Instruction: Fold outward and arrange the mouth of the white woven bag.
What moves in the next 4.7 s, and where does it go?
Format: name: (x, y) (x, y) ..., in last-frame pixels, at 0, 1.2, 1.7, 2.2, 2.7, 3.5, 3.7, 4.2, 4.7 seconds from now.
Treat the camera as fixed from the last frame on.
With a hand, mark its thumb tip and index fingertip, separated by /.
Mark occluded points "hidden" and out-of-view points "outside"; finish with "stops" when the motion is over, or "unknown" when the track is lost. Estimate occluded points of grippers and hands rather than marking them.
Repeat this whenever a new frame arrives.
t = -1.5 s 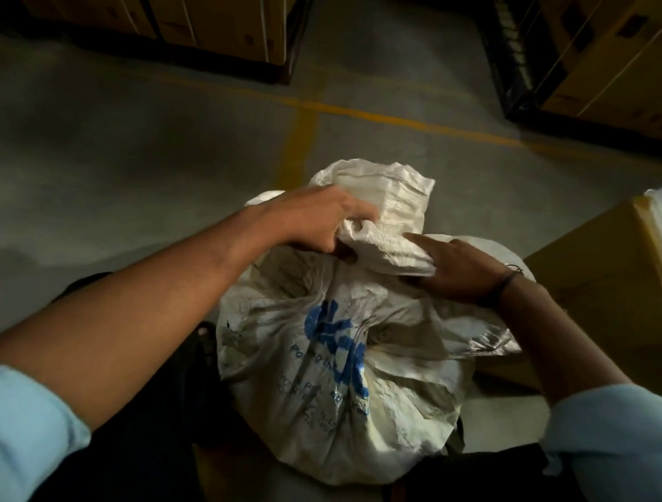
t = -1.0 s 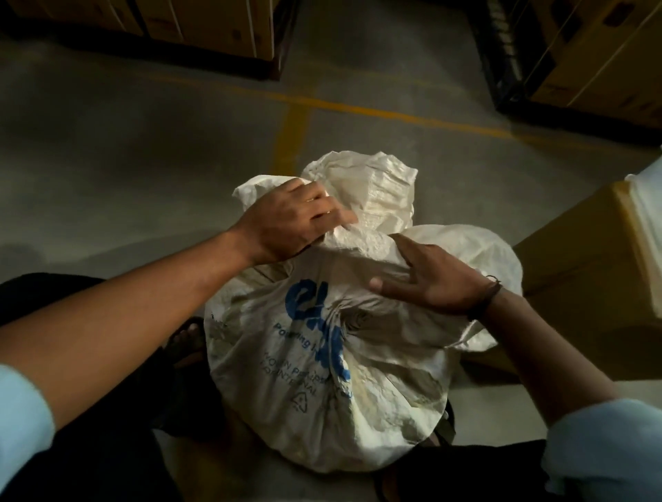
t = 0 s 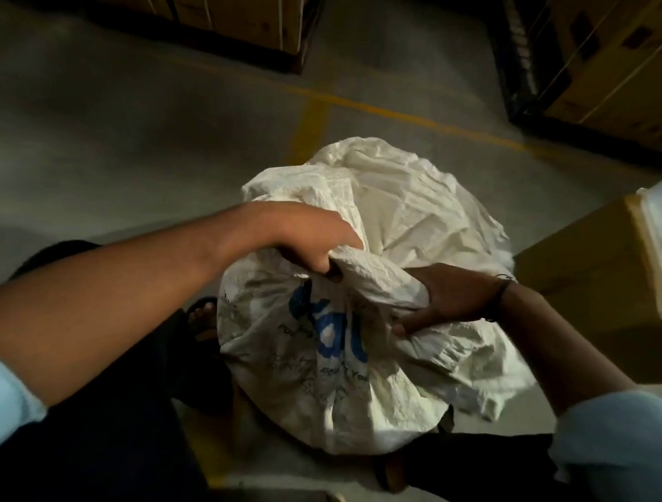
white woven bag: (357, 300) (324, 317) (332, 334) (368, 352) (370, 341) (371, 333) (387, 325) (385, 334) (371, 351)
left hand: (340, 274)/(355, 264) (354, 294)/(338, 291) (321, 351)/(325, 332) (304, 359)/(309, 335) (341, 347)/(349, 337) (363, 387)/(369, 360) (362, 381)/(372, 369) (367, 373)/(354, 340) (400, 233)/(373, 214)
right hand: (393, 329)/(388, 295) (357, 313)/(350, 279) (341, 417)/(332, 343) (391, 375)/(386, 338) (374, 369)/(373, 319) (372, 397)/(374, 345) (398, 375)/(396, 342) (384, 393)/(394, 336) (405, 253)/(432, 207)

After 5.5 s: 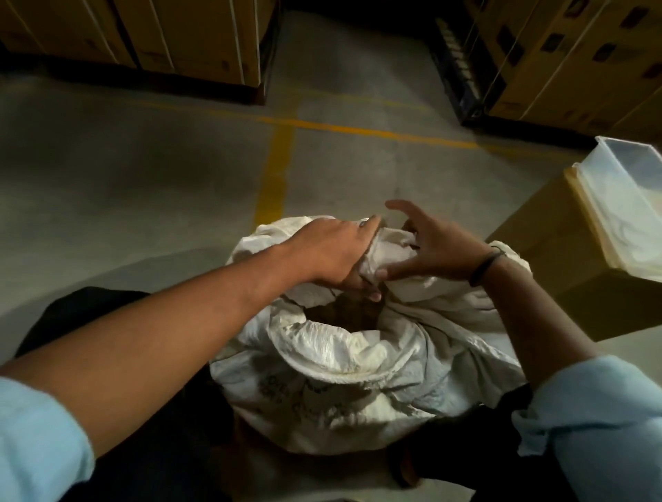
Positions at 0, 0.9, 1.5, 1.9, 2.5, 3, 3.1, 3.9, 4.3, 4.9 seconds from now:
white woven bag: (357, 336) (363, 335) (355, 338) (348, 335) (347, 327) (343, 322) (344, 320) (334, 322) (342, 317) (344, 323)
left hand: (382, 295)/(376, 224) (378, 271)/(384, 222) (353, 270)/(384, 223) (354, 258)/(350, 244) (355, 246)/(410, 211) (361, 184)/(352, 166) (350, 176)/(349, 155) (393, 246)/(399, 235) (404, 273)/(447, 179) (397, 292)/(402, 269)
right hand: (379, 277)/(384, 207) (379, 260)/(389, 223) (392, 251)/(384, 240) (372, 273)/(385, 217) (396, 272)/(402, 235) (379, 288)/(404, 246) (383, 291)/(400, 246) (361, 283)/(405, 217) (399, 286)/(420, 257) (402, 279)/(438, 220)

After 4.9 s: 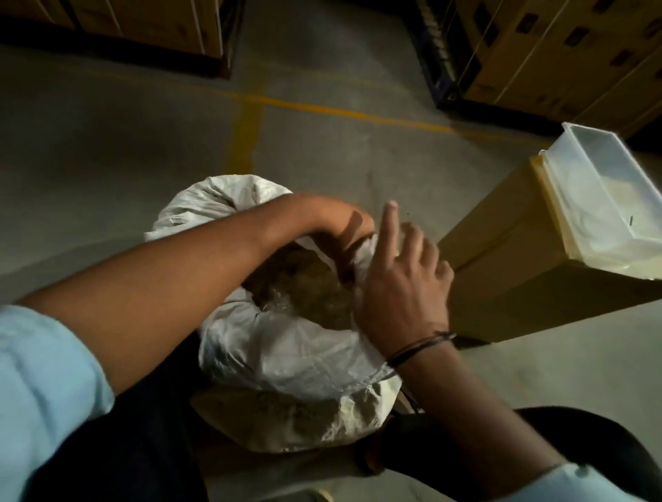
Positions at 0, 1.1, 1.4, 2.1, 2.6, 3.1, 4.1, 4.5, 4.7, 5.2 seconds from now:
white woven bag: (295, 323) (297, 320) (312, 314) (290, 298) (274, 330) (284, 334) (296, 330) (298, 331) (300, 325) (305, 318)
left hand: (353, 288)/(361, 262) (346, 292)/(351, 287) (361, 267)/(369, 253) (342, 355)/(360, 301) (317, 297)/(328, 272) (324, 334)/(338, 310) (255, 252)/(242, 185) (278, 254)/(244, 244) (263, 199)/(265, 229) (234, 134)/(226, 169)
right hand: (357, 274)/(394, 211) (382, 279)/(408, 212) (366, 274)/(420, 228) (392, 269)/(384, 266) (326, 310)/(319, 217) (323, 360)/(338, 265) (317, 352)/(311, 304) (249, 368)/(281, 264) (248, 349)/(292, 257) (286, 389)/(299, 320)

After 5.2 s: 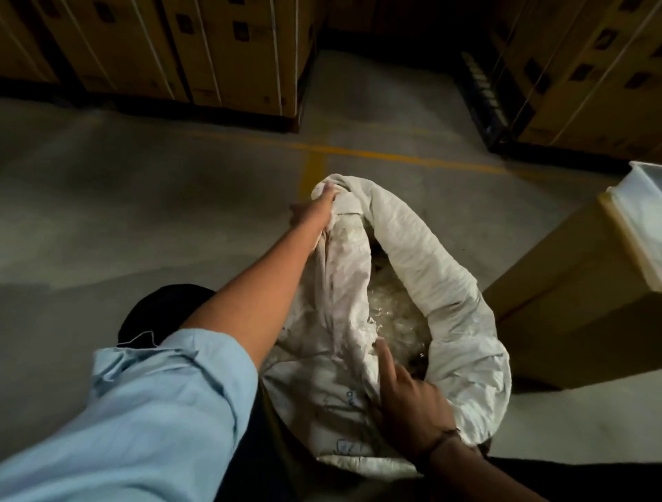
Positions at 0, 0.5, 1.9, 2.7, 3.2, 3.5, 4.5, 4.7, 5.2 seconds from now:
white woven bag: (385, 331) (386, 338) (389, 337) (396, 342) (387, 340) (386, 344) (363, 331) (365, 331) (374, 331)
left hand: (331, 177)/(316, 204) (371, 221)/(349, 247) (365, 253)/(304, 250) (350, 227)/(353, 240) (371, 260)/(327, 240) (370, 305)/(326, 271) (318, 282)/(308, 251) (319, 265)/(315, 258) (339, 251)/(324, 216)
right hand: (369, 394)/(383, 331) (352, 364)/(386, 307) (355, 381)/(351, 324) (363, 382)/(351, 323) (367, 409)/(350, 348) (346, 427)/(329, 366) (315, 265)/(296, 225) (342, 251)/(340, 215) (345, 255)/(344, 205)

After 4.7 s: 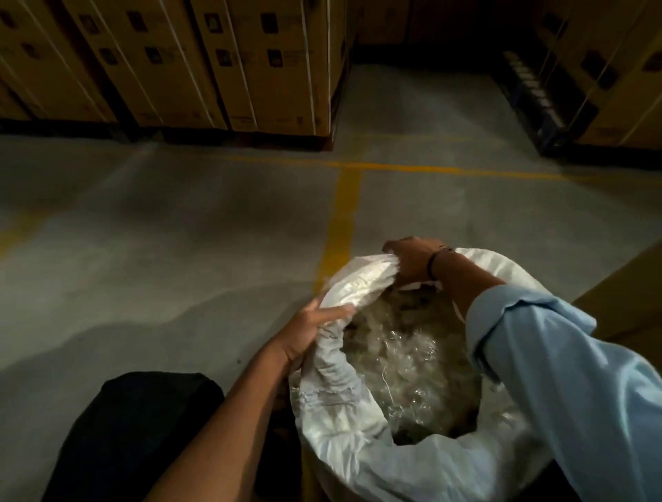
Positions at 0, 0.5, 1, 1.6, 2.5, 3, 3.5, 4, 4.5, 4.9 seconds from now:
white woven bag: (414, 385) (425, 383) (417, 381) (413, 384) (429, 404) (444, 412) (435, 405) (430, 409) (424, 396) (429, 429)
left hand: (360, 313)/(355, 301) (380, 288)/(363, 249) (376, 306)/(361, 268) (396, 289)/(402, 279) (469, 318)/(468, 303) (522, 356)/(524, 335) (538, 387)/(580, 361) (541, 378)/(546, 358) outside/(487, 416) (475, 427)/(478, 411)
right hand: (384, 287)/(379, 247) (387, 292)/(384, 237) (408, 280)/(430, 270) (457, 301)/(465, 283) (515, 350)/(532, 320) (527, 363)/(572, 340) (542, 385)/(545, 370) (546, 374)/(552, 385) (575, 354)/(572, 361) (496, 500)/(474, 361)

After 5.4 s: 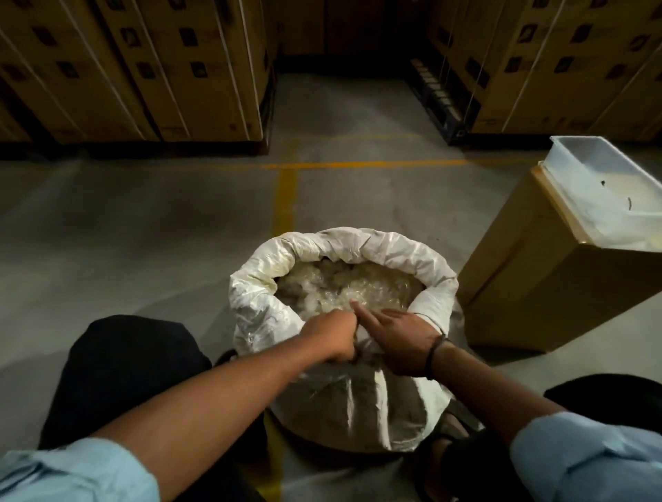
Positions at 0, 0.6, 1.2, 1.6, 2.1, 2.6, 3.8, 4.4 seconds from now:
left hand: (357, 353)/(354, 331) (341, 329)/(347, 322) (330, 369)/(350, 348) (338, 380)/(345, 365) (303, 325)/(322, 312) (295, 373)/(311, 338) (284, 362)/(299, 319) (299, 395)/(305, 371)
right hand: (372, 341)/(354, 296) (379, 335)/(366, 303) (369, 351)/(359, 318) (343, 386)/(347, 314) (342, 363)/(339, 311) (348, 369)/(332, 334) (362, 380)/(353, 360) (394, 402)/(383, 369)

